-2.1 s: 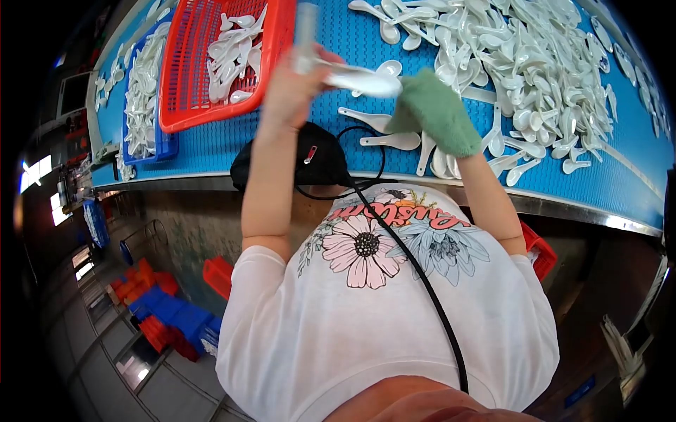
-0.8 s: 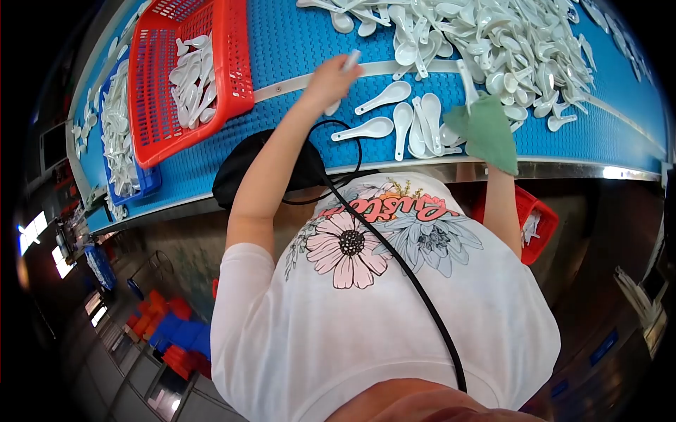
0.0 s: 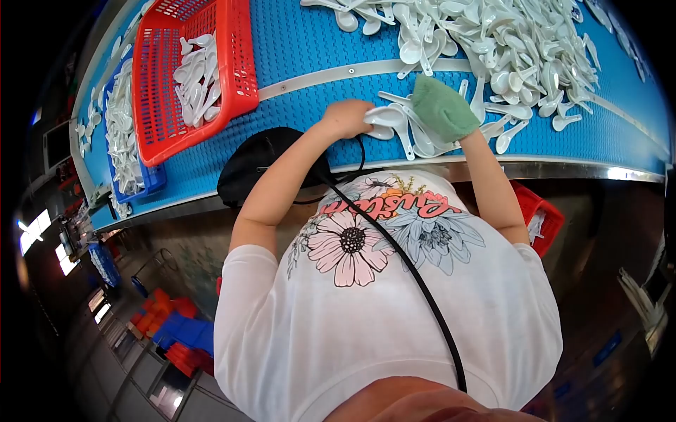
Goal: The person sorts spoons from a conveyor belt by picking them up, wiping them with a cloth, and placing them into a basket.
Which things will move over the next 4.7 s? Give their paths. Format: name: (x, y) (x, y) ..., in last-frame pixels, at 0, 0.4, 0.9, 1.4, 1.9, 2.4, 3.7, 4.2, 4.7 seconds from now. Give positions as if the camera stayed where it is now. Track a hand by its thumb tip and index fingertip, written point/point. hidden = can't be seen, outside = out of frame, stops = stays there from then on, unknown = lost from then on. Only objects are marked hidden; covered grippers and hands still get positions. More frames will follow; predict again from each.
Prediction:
green cloth: (444, 108) (469, 123) (426, 124) (461, 105) (451, 114) (473, 131) (520, 135) (483, 134) (442, 119)
bunch of white spoons: (382, 117) (376, 108) (368, 103) (369, 107) (333, 79) (166, 95) hidden hidden hidden
bunch of white spoons: hidden hidden hidden hidden hidden hidden (347, 78) (306, 79) (344, 86)
left hand: (369, 129)/(370, 117) (371, 121)/(368, 112) (396, 114)/(386, 99) (370, 95)/(375, 89) (306, 59)/(320, 50) (146, 95)/(158, 87) (341, 90)/(340, 76) (323, 74)/(320, 78) (355, 74)/(349, 72)
right hand: (420, 102)/(418, 96) (450, 114)/(450, 107) (396, 126)/(398, 116) (430, 80)/(411, 84) (436, 89)/(418, 89) (455, 108)/(440, 122) (510, 116)/(516, 108) (469, 118)/(468, 107) (407, 101)/(402, 101)

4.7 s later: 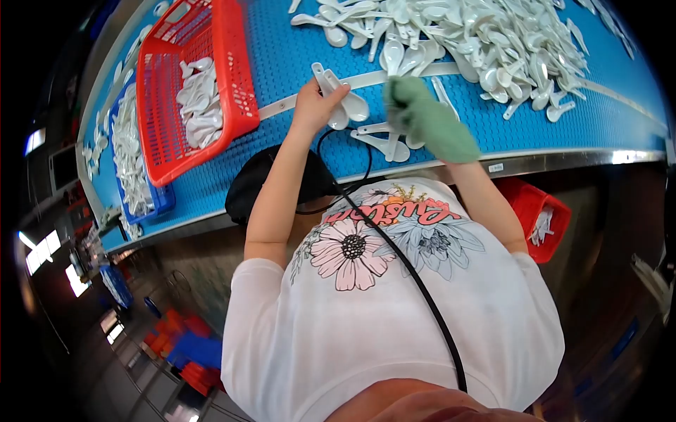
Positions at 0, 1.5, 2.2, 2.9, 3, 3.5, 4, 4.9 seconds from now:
green cloth: (428, 119) (380, 97) (429, 74) (497, 118) stops
bunch of white spoons: (338, 99) (333, 101) (324, 115) (365, 83) (358, 90) (319, 104) (343, 78) (312, 67)
bunch of white spoons: hidden hidden hidden hidden hidden (431, 80) (429, 81) (475, 124)
left hand: (347, 87)/(341, 86) (344, 84)/(342, 85) (327, 88)/(328, 91) (364, 95)/(353, 84) (357, 99)/(348, 91) (333, 107)/(328, 103) (355, 83)/(339, 81) (311, 62)/(303, 56)
right hand: (398, 108)/(394, 108) (370, 113)/(358, 99) (424, 82)/(416, 78) (531, 125)/(532, 118) (509, 105)/(511, 97) (437, 79)/(437, 73) (425, 86)/(427, 73) (473, 122)/(473, 114)

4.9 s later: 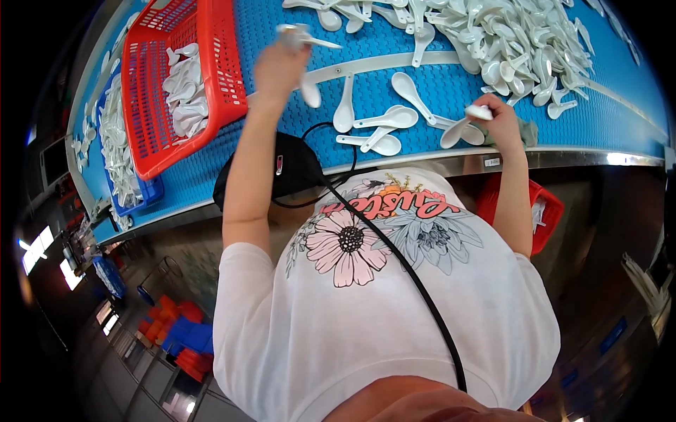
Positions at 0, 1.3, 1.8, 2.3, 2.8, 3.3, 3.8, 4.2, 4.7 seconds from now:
green cloth: (523, 132) (523, 132) (523, 132) (523, 132) (523, 132) (523, 132) (523, 132) (494, 144) (542, 178)
bunch of white spoons: hidden (389, 113) (224, 66) hidden hidden hidden hidden hidden hidden
bunch of white spoons: (473, 118) (504, 128) (454, 122) (388, 127) (370, 110) (335, 102) (158, 93) hidden hidden
white ceramic spoon: (410, 94) (410, 94) (410, 94) (410, 94) (410, 94) (410, 94) (410, 94) (410, 94) (444, 136)
left hand: (301, 48)/(292, 41) (382, 128)/(377, 90) (233, 56)/(227, 53) (273, 71)/(260, 53) (359, 113)/(362, 83) (337, 102)/(345, 79) (143, 96)/(162, 75) (304, 56)/(284, 40) (422, 108)/(421, 102)
right hand: (471, 115)/(472, 108) (507, 99)/(504, 94) (444, 131)/(448, 115) (370, 150)/(363, 130) (353, 107)/(355, 96) (321, 85)/(326, 56) (490, 102)/(492, 94) (488, 129)/(495, 118) (549, 145)/(534, 122)

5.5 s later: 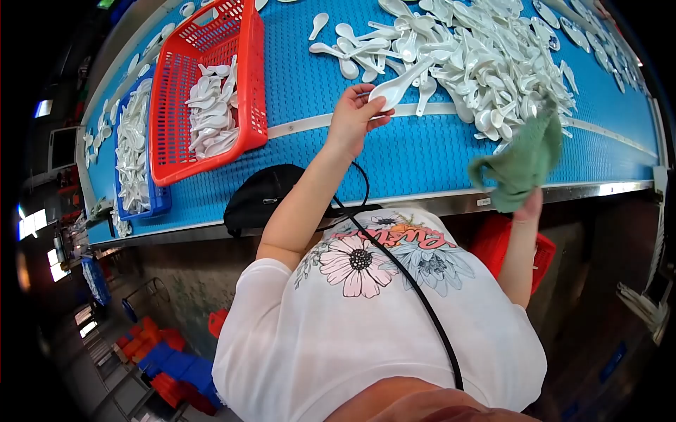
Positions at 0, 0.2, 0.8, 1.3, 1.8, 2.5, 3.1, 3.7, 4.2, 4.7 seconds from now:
green cloth: (522, 158) (453, 155) (411, 136) (427, 138) (429, 137) (354, 96) (447, 135) (463, 170) stops
white ceramic spoon: (397, 88) (399, 96) (297, 91) hidden hidden hidden hidden hidden hidden hidden
white ceramic spoon: hidden hidden hidden hidden (375, 109) (318, 97) hidden hidden hidden hidden
white ceramic spoon: hidden hidden hidden hidden hidden hidden (326, 106) (320, 118) (314, 100) (310, 95)
bunch of white spoons: hidden hidden hidden hidden hidden (366, 131) (366, 131) (368, 144) (370, 98) (373, 91)
left hand: (383, 98)/(373, 90) (396, 110)/(384, 97) (269, 84)/(286, 84) (361, 33)/(338, 15) (366, 120)/(370, 104) (307, 111)/(312, 106) (316, 94)/(306, 85) (316, 112)/(321, 111) (326, 89)/(319, 93) (318, 87)/(312, 80)
right hand: (536, 172)/(521, 158) (463, 151)/(446, 133) (412, 141)/(411, 124) (434, 139)/(437, 123) (438, 137)/(441, 124) (362, 110)/(357, 95) (471, 129)/(465, 120) (384, 153)/(382, 144) (375, 102)/(384, 93) (377, 103)/(378, 86)

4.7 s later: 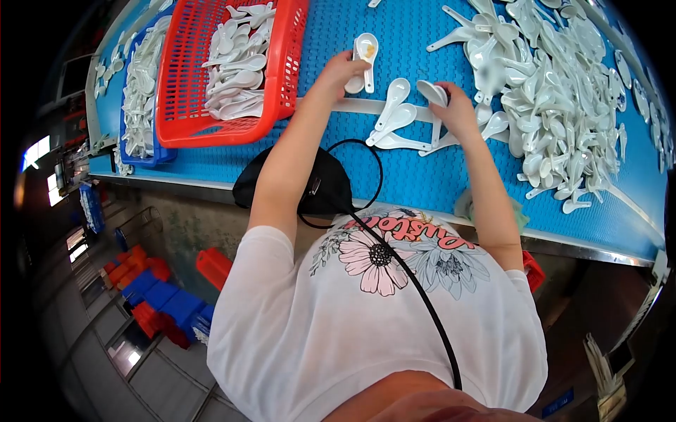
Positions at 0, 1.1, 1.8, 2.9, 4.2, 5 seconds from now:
white ceramic spoon: (355, 72) (326, 133) (284, 181) (167, 191) (118, 88) hidden
stained white ceramic spoon: (368, 57) (344, 113) (296, 154) (162, 190) (139, 78) hidden
bunch of white spoons: (433, 97) (394, 129) (378, 154) (206, 83) hidden hidden
left hand: (368, 66)/(362, 54) (346, 129)/(341, 107) (297, 176)/(290, 147) (159, 189)/(162, 187) (117, 82)/(130, 59) (373, 165)/(382, 147)
right hand: (430, 106)/(437, 86) (407, 135)/(405, 116) (393, 162)/(387, 138) (224, 94)/(210, 69) (218, 91)/(216, 81) (454, 145)/(467, 128)

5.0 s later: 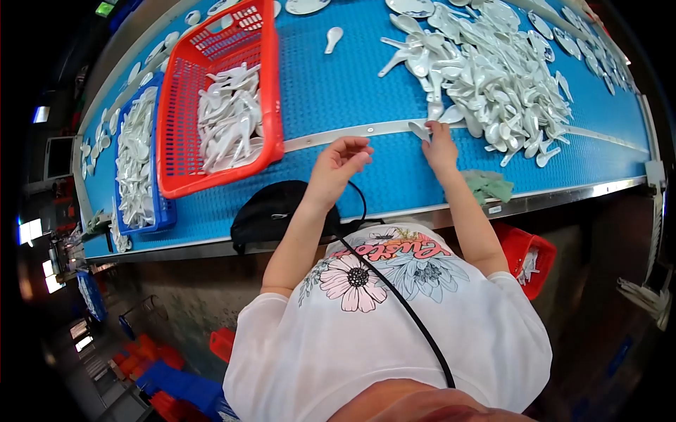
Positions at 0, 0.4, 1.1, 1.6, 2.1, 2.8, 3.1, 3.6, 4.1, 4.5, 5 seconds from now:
white ceramic spoon: (420, 131) (401, 141) (362, 123) (339, 131) (315, 105) hidden hidden hidden hidden hidden hidden
white ceramic spoon: hidden (439, 114) (366, 139) (343, 147) (310, 108) hidden hidden hidden hidden hidden hidden
small white ceramic spoon: (334, 39) (334, 39) (334, 39) (341, 53) (418, 40) hidden hidden hidden hidden hidden hidden
white ceramic spoon: hidden hidden hidden hidden hidden (448, 72) (455, 104) (402, 161) (395, 142) (385, 140) (394, 86)
white ceramic spoon: hidden hidden hidden hidden hidden (439, 95) (452, 138) (442, 153) (400, 166) (393, 161) (402, 106)
white ceramic spoon: hidden hidden hidden hidden hidden hidden hidden (440, 110) (440, 110) (436, 111) (455, 136)
left hand: (365, 155)/(367, 143) (406, 139)/(403, 134) (361, 119)/(371, 124) (330, 128)/(345, 129) (330, 104)/(320, 94) (366, 133)/(357, 122) (408, 132)/(403, 125) (379, 135)/(415, 145) (414, 161)/(413, 156) (405, 156)/(402, 155) (401, 105)/(389, 94)
right hand: (423, 143)/(428, 125) (424, 116)/(424, 99) (384, 98)/(374, 85) (346, 59)/(337, 57) (422, 47)/(423, 29) (450, 73)/(449, 71) (454, 104)/(452, 107) (453, 123)/(436, 120) (435, 140)/(427, 129) (431, 121)/(433, 115) (458, 122)/(457, 119)

